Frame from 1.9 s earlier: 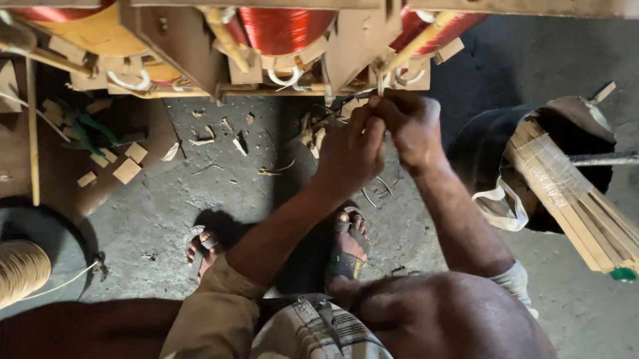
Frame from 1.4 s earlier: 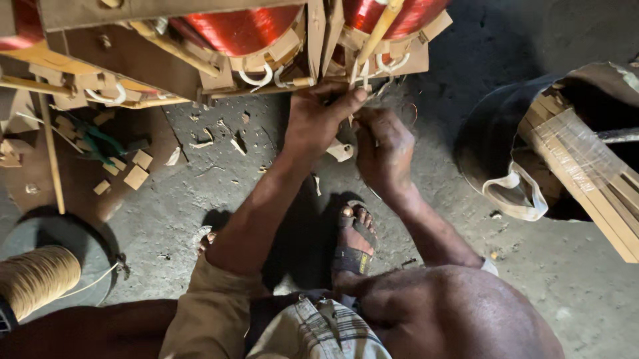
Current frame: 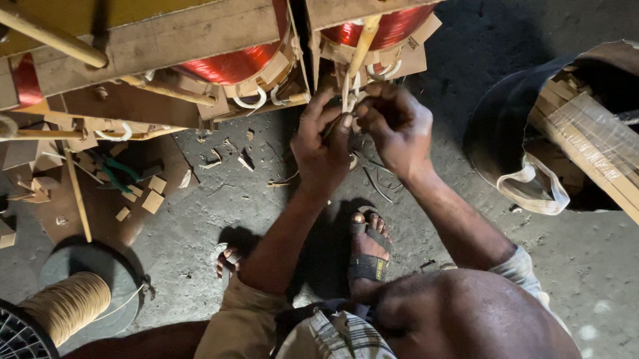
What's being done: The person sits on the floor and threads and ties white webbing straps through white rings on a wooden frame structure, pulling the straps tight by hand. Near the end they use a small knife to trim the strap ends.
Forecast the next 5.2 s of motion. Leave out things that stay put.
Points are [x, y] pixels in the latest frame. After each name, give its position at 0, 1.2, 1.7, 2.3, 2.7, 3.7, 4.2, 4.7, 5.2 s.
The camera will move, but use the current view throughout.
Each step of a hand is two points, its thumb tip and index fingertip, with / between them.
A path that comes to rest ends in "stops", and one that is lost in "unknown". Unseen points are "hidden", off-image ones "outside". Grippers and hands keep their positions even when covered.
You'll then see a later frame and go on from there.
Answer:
white cloth tape strip: [348, 95] [343, 160] [360, 114] [355, 103] [350, 108] [370, 139] [377, 116] [368, 138] [357, 85]
grey metal cutting pliers: [376, 177] [376, 177] [376, 177] [376, 177] [376, 177] [376, 177] [376, 177] [374, 173] [417, 140]
left hand: [344, 116]/[330, 91] [329, 117]/[326, 131] [349, 113]/[364, 102] [345, 106]/[358, 95] [341, 113]/[354, 101] [364, 133]/[362, 125] [357, 125]/[356, 119] [365, 93]/[367, 100] [359, 94]/[359, 99]
right hand: [360, 108]/[359, 100] [398, 124]/[385, 118] [345, 135]/[355, 124] [361, 115]/[367, 103] [363, 107]/[359, 94] [399, 128]/[377, 118] [415, 123]/[397, 125] [376, 185]/[376, 168] [425, 164]/[421, 148]

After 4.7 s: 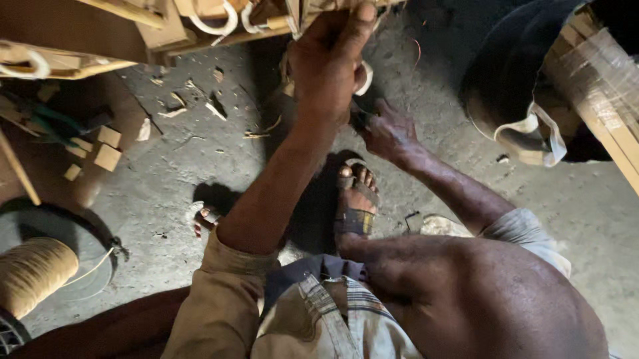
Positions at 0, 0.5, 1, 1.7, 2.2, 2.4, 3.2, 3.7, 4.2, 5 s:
white cloth tape strip: [363, 76] [355, 0] [351, 25] [353, 17] [322, 89] [323, 121] [267, 114] [261, 96] [225, 63] [211, 28]
grey metal cutting pliers: [361, 120] [416, 80] [389, 34] [376, 31] [372, 90] [361, 108] stops
left hand: [363, 14]/[364, 26] [358, 13]/[357, 21] [346, 34]/[356, 46] [350, 34]/[347, 36] [350, 113]/[349, 113] [309, 161]/[308, 155] [191, 126]/[172, 106] [230, 24]/[248, 28] [213, 96]/[212, 93] [189, 42]/outside
right hand: [362, 132]/[362, 114] [421, 109]/[418, 90] [401, 69]/[410, 41] [389, 62]/[393, 15] [371, 100]/[385, 82] [353, 134]/[356, 82] [259, 85]/[258, 74] [252, 47]/[244, 47] [238, 89]/[244, 53] [231, 27]/outside

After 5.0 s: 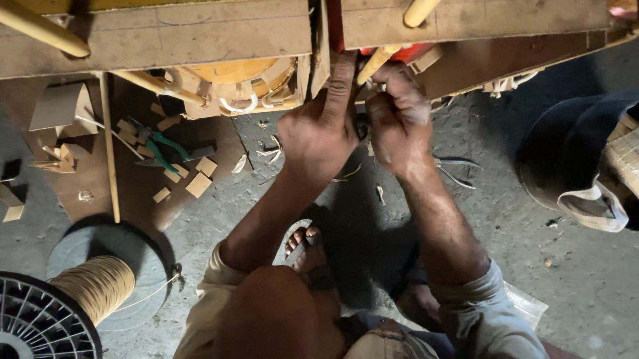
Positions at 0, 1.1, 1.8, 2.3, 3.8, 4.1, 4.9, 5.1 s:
white cloth tape strip: [367, 95] [349, 141] [364, 118] [359, 110] [357, 108] [365, 124] [373, 116] [371, 136]
left hand: [338, 102]/[341, 55] [341, 144]/[348, 141] [380, 154]/[365, 136] [349, 136]/[344, 120] [340, 124]/[336, 113] [356, 131]/[362, 143] [364, 120]/[377, 119] [366, 124]/[377, 116]
right hand: [376, 95]/[360, 73] [345, 179]/[345, 191] [369, 91]/[363, 97] [371, 132]/[373, 128] [400, 95]/[407, 104] [390, 140]/[380, 133] [370, 154]/[383, 144] [356, 139]/[371, 131]

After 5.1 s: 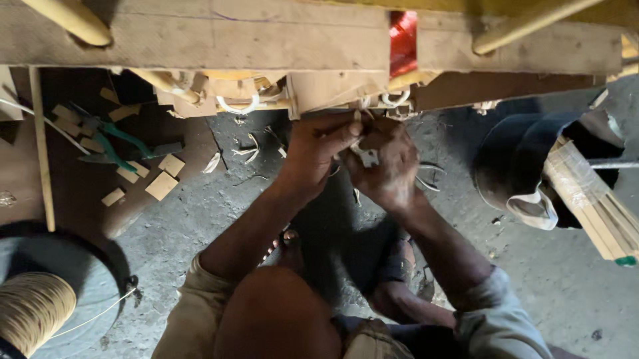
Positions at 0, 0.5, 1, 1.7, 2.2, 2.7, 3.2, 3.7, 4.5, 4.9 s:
white cloth tape strip: [361, 142] [358, 147] [357, 121] [351, 137] [377, 146] [385, 172] [369, 149] [350, 168] [342, 141] [351, 113]
grey metal cutting pliers: [426, 174] [426, 174] [426, 174] [426, 174] hidden hidden hidden [406, 168] [383, 135] [377, 126]
left hand: [357, 130]/[365, 122] [357, 118]/[363, 115] [351, 120]/[361, 114] [344, 123]/[346, 117] [370, 141]/[364, 140] [353, 151]/[361, 141] [360, 132]/[343, 119] [341, 109]/[337, 116] [338, 121]/[346, 124] [347, 120]/[346, 122]
right hand: [346, 144]/[364, 137] [377, 130]/[371, 123] [366, 120]/[373, 119] [388, 109]/[380, 104] [401, 131]/[387, 119] [418, 152]/[410, 150] [406, 209]/[386, 186] [411, 185]/[408, 172] [389, 157]/[396, 149] [383, 155]/[392, 143]

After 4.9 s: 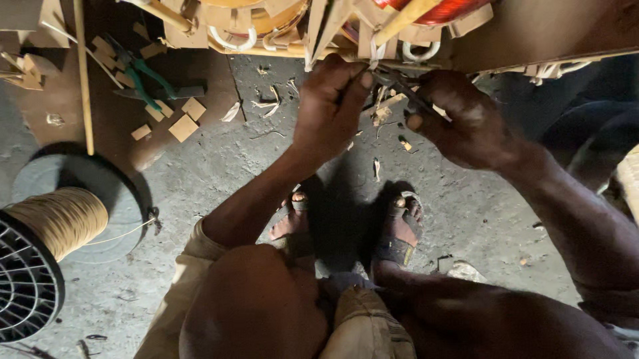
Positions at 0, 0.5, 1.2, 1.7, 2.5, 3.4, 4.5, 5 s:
white cloth tape strip: [373, 68] [375, 81] [349, 139] [310, 133] [253, 64] [218, 48] [235, 75] [230, 64]
grey metal cutting pliers: [404, 88] [403, 83] [398, 142] [404, 146] [415, 153] stops
left hand: [368, 75]/[368, 78] [370, 76]/[370, 77] [323, 146]/[321, 134] [298, 138]/[294, 128] [226, 36]/[233, 30] [207, 31]/outside [210, 85]/[219, 89] [227, 96]/[216, 85]
right hand: [406, 122]/[417, 109] [411, 110]/[420, 76] [395, 157]/[402, 123] [325, 154]/[316, 121] [250, 71]/[249, 48] [240, 25]/[240, 1] [240, 122]/[232, 125] [230, 39]/[225, 50]

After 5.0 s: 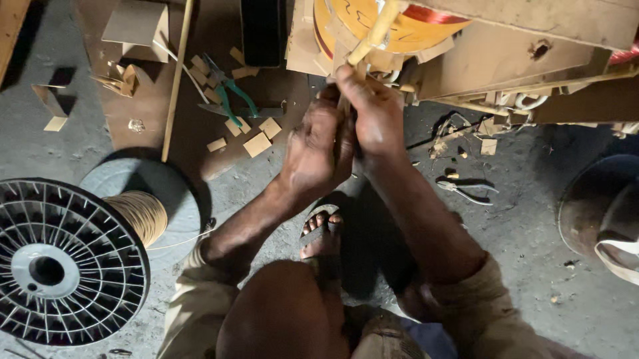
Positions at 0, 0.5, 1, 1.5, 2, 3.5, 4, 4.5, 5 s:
white cloth tape strip: [347, 98] [346, 98] [343, 99] [341, 106] [337, 79] [353, 76] [338, 86] [335, 103] [345, 83]
left hand: [346, 125]/[339, 114] [351, 123]/[344, 115] [336, 126]/[340, 115] [332, 105]/[336, 106] [335, 100]/[338, 93] [331, 78]/[334, 75] [330, 105]/[338, 92] [328, 100]/[331, 94] [336, 101]/[344, 94]
right hand: [347, 77]/[336, 85] [352, 69]/[342, 74] [341, 75]/[334, 81] [345, 129]/[350, 121] [348, 90]/[347, 78] [362, 108]/[373, 106] [320, 132]/[336, 123] [358, 117]/[355, 105] [347, 98]/[358, 89]

